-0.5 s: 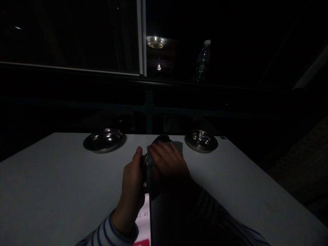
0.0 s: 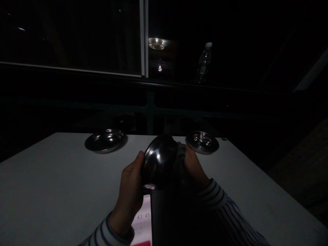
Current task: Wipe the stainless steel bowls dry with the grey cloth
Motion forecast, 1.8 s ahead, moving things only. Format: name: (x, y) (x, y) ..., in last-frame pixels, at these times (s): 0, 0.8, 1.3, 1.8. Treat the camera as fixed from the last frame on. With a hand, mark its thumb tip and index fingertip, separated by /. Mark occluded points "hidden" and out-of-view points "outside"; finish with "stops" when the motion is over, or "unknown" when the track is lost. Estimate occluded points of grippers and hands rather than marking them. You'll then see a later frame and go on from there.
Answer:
grey cloth: (180, 156) (164, 157) hidden hidden
left hand: (144, 152)/(151, 161) (144, 151)/(147, 156) unknown
right hand: (182, 145)/(173, 146) (144, 181)/(138, 167) unknown

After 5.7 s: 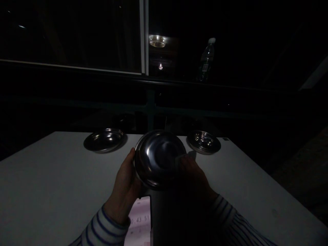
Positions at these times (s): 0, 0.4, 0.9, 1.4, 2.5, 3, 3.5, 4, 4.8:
stainless steel bowl: hidden (166, 162) (164, 166) (164, 166) (165, 158) (167, 161) (166, 163) (167, 147) (165, 147)
grey cloth: (186, 161) (187, 154) (172, 149) (168, 151) hidden (173, 155) (176, 149) (201, 141) (177, 133)
right hand: (179, 178)/(173, 168) (189, 160)/(189, 140) (166, 162)/(161, 146) (162, 161)/(157, 146) unknown

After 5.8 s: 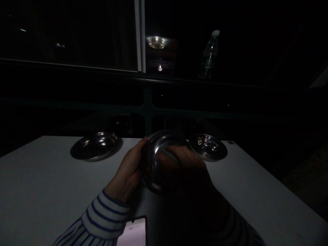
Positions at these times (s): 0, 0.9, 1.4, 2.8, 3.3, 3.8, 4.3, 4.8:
stainless steel bowl: (164, 162) (166, 164) (164, 164) (155, 143) (154, 140) (158, 143) (151, 142) (151, 143)
grey cloth: (170, 154) (177, 146) (170, 153) (155, 162) (154, 163) (150, 163) (160, 164) (163, 160)
left hand: (151, 141)/(156, 143) (155, 140)/(159, 147) (152, 140)/(156, 146) (135, 138)/(139, 136) (128, 134)/(134, 131) (131, 137)/(136, 135) (129, 136)/(134, 133) (130, 136)/(134, 132)
right hand: (166, 162)/(162, 152) (171, 155)/(167, 146) (164, 162)/(160, 151) (159, 172)/(151, 164) (158, 175)/(151, 167) (158, 176)/(150, 166) (162, 176)/(155, 166) (162, 175)/(157, 166)

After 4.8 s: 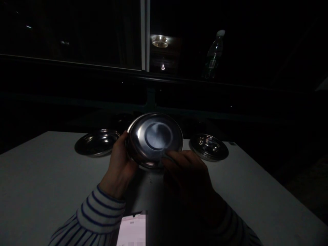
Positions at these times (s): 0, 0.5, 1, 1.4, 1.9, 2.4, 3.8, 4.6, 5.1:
stainless steel bowl: (154, 140) (156, 139) (155, 140) (159, 146) (166, 162) (166, 163) (162, 157) (163, 159) (164, 160)
grey cloth: (166, 157) (156, 162) (175, 151) (157, 164) (170, 151) (165, 157) (181, 142) stops
left hand: (133, 133)/(138, 129) (132, 132)/(136, 129) (132, 132)/(137, 129) (138, 133)/(144, 133) (154, 139)/(159, 144) (154, 139)/(158, 146) (145, 135)/(149, 139) (149, 139)/(154, 143) (149, 138)/(154, 142)
right hand: (165, 172)/(160, 163) (167, 171)/(161, 163) (172, 166)/(168, 155) (159, 176)/(152, 168) (168, 166)/(164, 154) (165, 166)/(161, 154) (184, 152)/(178, 142) stops

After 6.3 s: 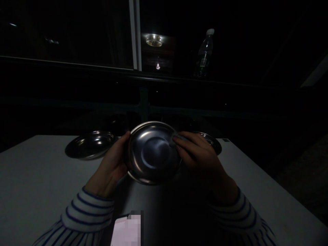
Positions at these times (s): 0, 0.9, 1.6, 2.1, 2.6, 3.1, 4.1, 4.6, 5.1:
stainless steel bowl: (154, 153) (147, 145) (155, 145) (154, 144) (152, 143) (149, 141) stops
grey cloth: (175, 139) (171, 144) (146, 162) (147, 161) (144, 160) (144, 164) (168, 150) (165, 150) (161, 154)
left hand: (131, 136)/(134, 138) (123, 134)/(126, 134) (130, 136)/(137, 136) (129, 136)/(136, 135) (127, 136)/(133, 134) (125, 135)/(131, 132) (120, 132)/(125, 130) (123, 133)/(129, 131) (120, 132)/(126, 131)
right hand: (179, 149)/(171, 140) (172, 156)/(165, 147) (145, 178)/(136, 169) (147, 178)/(138, 169) (148, 175)/(138, 167) (151, 174)/(142, 168) (166, 162)/(163, 155) (165, 162)/(160, 154) (163, 165)/(159, 156)

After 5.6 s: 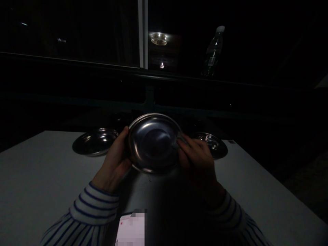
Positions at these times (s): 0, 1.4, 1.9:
stainless steel bowl: (155, 143) (163, 161) (162, 161)
grey cloth: (180, 139) (174, 144) (164, 154)
left hand: (131, 130)/(137, 131) (154, 137)/(160, 146) (156, 139)/(160, 150)
right hand: (180, 152)/(176, 143) (175, 157)/(169, 145) (159, 172)/(152, 161)

